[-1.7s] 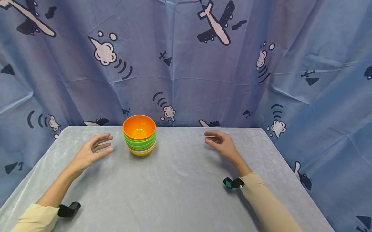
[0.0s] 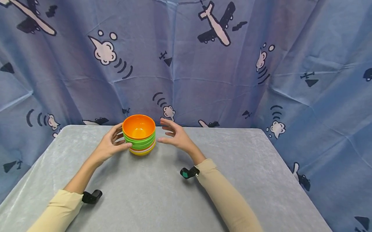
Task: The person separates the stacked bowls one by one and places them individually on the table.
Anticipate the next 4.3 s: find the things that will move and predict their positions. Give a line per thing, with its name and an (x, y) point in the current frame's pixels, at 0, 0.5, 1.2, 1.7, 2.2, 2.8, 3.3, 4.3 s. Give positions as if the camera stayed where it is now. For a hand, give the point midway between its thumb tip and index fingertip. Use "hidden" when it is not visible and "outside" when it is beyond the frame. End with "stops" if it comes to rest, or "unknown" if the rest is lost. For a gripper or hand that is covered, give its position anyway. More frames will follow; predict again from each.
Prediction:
orange plastic bowl: (139, 128) (139, 128) (138, 128) (140, 126) (161, 118) (192, 125) (191, 130) (184, 132)
right hand: (166, 129) (155, 127) (150, 126) (152, 124) (173, 118) (202, 124) (201, 128) (194, 131)

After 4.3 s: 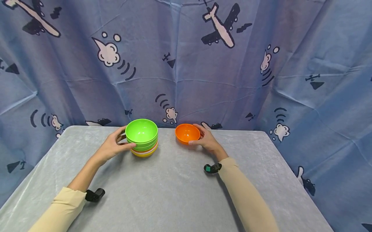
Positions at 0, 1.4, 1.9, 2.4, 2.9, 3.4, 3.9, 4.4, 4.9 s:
right hand: (197, 133) (201, 122) (187, 123) (173, 126) (163, 129) (158, 131) (155, 131) stops

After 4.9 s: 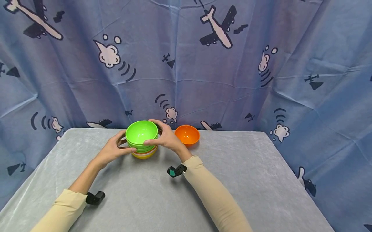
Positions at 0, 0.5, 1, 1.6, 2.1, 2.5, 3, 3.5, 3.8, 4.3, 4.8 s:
green plastic bowl: (142, 133) (142, 130) (157, 117) (189, 119) (212, 125) (214, 132) (213, 135) stops
right hand: (154, 131) (154, 128) (170, 116) (201, 119) (222, 125) (225, 131) (224, 134) (224, 135) (227, 129) (223, 122) (211, 121)

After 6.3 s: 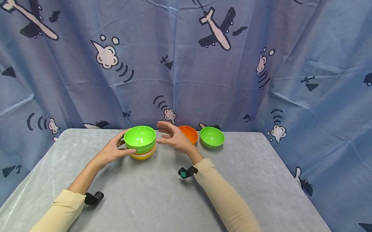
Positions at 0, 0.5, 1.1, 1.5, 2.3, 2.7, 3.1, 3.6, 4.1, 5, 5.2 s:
green plastic bowl: (140, 137) (140, 137) (140, 137) (140, 137) (141, 135) (145, 128) (155, 123) (170, 123) (189, 123) (227, 125) (237, 127)
right hand: (164, 131) (156, 134) (152, 134) (151, 135) (152, 132) (157, 126) (166, 122) (180, 122) (198, 121) (236, 125) (245, 127)

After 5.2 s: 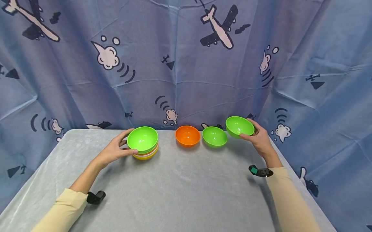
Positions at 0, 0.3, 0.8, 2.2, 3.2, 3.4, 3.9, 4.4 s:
green plastic bowl: (239, 127) (244, 132) (241, 138) (243, 142) stops
right hand: (248, 127) (252, 132) (249, 136) (248, 123) (205, 123) (195, 123) (174, 129) (161, 136)

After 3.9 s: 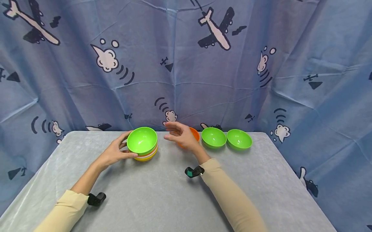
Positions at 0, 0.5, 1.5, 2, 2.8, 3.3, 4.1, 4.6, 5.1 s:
green plastic bowl: (142, 140) (142, 140) (142, 141) (145, 133) (185, 128) (214, 127) (255, 132) (269, 136) (267, 139)
right hand: (173, 130) (160, 137) (153, 140) (157, 132) (195, 127) (224, 126) (264, 134) (277, 137) (276, 139)

